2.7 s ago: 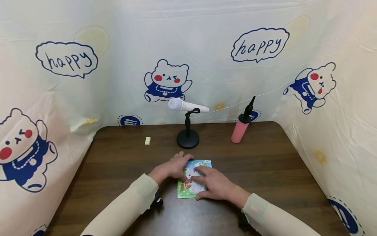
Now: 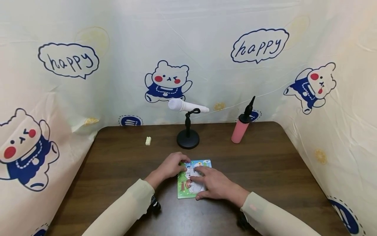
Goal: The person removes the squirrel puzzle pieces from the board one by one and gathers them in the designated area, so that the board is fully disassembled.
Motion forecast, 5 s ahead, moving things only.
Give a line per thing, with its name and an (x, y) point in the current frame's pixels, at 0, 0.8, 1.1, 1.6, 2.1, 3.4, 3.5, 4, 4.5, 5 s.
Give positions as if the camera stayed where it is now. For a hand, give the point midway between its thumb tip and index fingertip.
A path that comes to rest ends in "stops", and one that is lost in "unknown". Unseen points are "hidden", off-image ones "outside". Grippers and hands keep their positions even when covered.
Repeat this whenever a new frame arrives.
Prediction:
green and blue corner puzzle piece with treetop: (184, 166) (181, 167) (176, 168) (140, 168) (127, 169) stops
left hand: (183, 166) (178, 164) (172, 160) (136, 162) (123, 164) (170, 163) (174, 163) (183, 165) stops
right hand: (187, 189) (187, 189) (187, 190) (186, 190) (186, 190) (198, 186) stops

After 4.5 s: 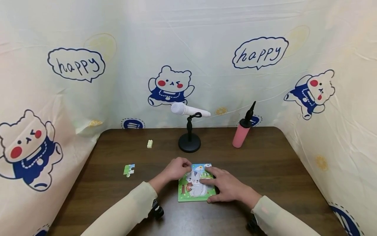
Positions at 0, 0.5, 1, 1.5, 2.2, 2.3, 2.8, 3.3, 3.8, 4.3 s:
light blue sky puzzle piece: (196, 168) (196, 168) (197, 168) (197, 168) (177, 162) (169, 160) (150, 165) (149, 167) (149, 168) hidden
left hand: (186, 168) (186, 169) (186, 169) (187, 168) (166, 159) (159, 158) (140, 163) (139, 165) (139, 165) (159, 162)

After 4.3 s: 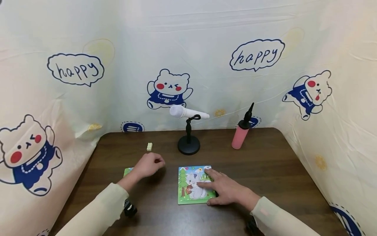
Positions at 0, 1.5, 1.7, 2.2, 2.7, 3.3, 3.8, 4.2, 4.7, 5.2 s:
blue and green corner puzzle piece with small trees: (207, 169) (205, 171) (205, 171) (205, 171) (205, 170) (204, 170) (181, 165) (167, 167) stops
left hand: (158, 164) (196, 172) (196, 171) (195, 170) (195, 169) (194, 165) (173, 160) (159, 163) (157, 164) (156, 165)

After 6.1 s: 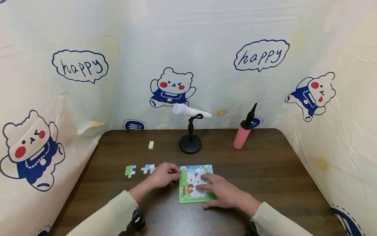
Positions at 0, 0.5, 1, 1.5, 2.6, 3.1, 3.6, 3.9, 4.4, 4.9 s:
green and white edge puzzle piece: (186, 183) (186, 183) (186, 183) (186, 183) (184, 180) (153, 182) (129, 188) stops
left hand: (174, 175) (179, 179) (180, 178) (180, 178) (178, 175) (146, 177) (121, 184) (121, 185) (121, 185) (129, 174)
right hand: (194, 197) (189, 202) stops

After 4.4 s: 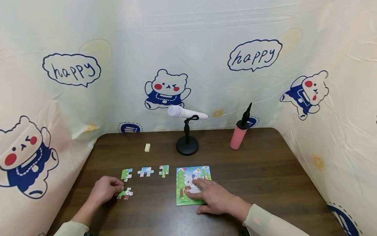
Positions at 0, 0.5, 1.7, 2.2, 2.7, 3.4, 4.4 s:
pale gray squirrel center puzzle piece: (193, 186) (193, 186) (193, 186) (193, 186) (195, 184) (195, 183) (146, 191)
left hand: (117, 189) (125, 177) (187, 180) (188, 180) (188, 179) (187, 175) (140, 185)
right hand: (186, 204) (185, 204) (197, 203) stops

